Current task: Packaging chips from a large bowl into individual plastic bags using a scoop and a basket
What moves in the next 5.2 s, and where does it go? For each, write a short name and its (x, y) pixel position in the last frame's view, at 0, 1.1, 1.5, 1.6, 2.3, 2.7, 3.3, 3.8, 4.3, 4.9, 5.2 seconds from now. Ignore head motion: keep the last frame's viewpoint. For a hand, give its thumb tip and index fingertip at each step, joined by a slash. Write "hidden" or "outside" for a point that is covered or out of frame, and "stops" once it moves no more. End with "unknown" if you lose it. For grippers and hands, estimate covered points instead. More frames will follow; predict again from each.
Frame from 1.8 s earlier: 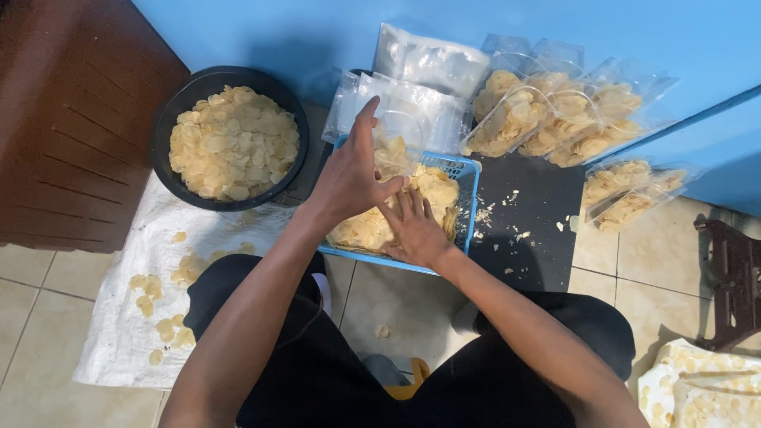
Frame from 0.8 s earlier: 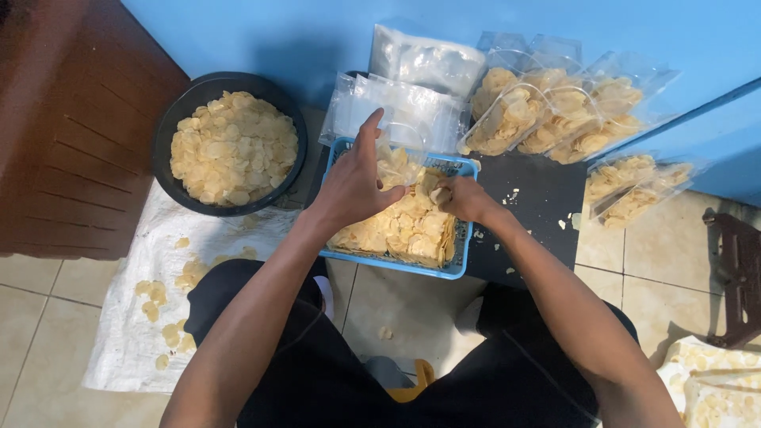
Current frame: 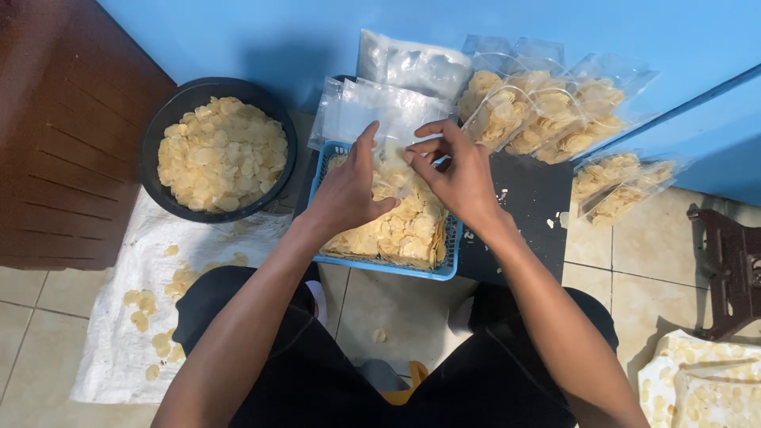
pale yellow chip: hidden hidden hidden hidden hidden hidden hidden hidden hidden (426, 164) (413, 155)
right hand: (410, 156)/(420, 136) (435, 140)/(426, 158) (423, 200)/(435, 199) (426, 199)/(434, 200) (435, 148)/(430, 152) (428, 135)/(419, 129) (430, 207)/(432, 206) (430, 190)/(429, 187) (425, 205)/(426, 200) (426, 160)/(425, 157) (420, 141)/(424, 121)

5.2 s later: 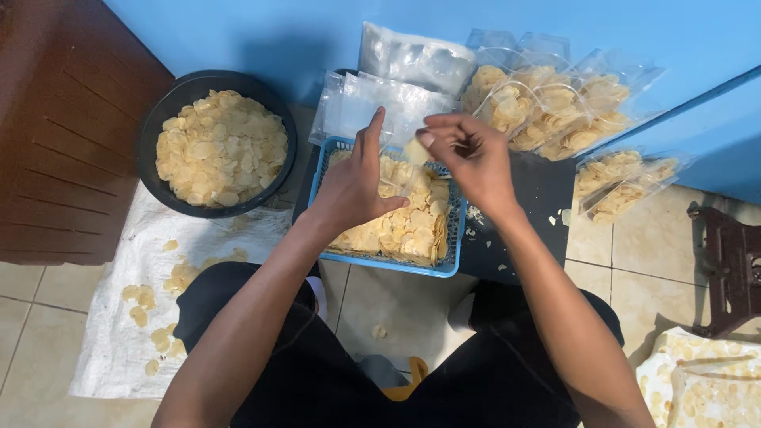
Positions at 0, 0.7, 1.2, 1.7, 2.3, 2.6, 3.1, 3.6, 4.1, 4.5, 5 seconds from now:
pale yellow chip: hidden hidden hidden hidden hidden hidden hidden hidden (419, 183) (451, 114) hidden
right hand: (423, 137)/(428, 117) (435, 201)/(438, 206) (422, 222)/(423, 214) (444, 130)/(442, 126) (435, 143)/(426, 150) (428, 210)/(426, 206) (420, 217)/(415, 204) (413, 230)/(408, 224) (417, 213)/(417, 204) (452, 115)/(455, 93) (442, 129)/(435, 127)

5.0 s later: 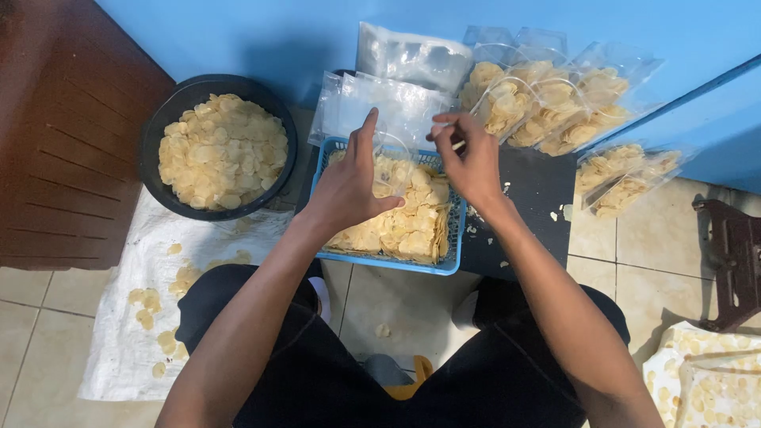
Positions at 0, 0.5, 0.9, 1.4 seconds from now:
right hand: (439, 125)/(431, 124) (423, 198)/(420, 197) stops

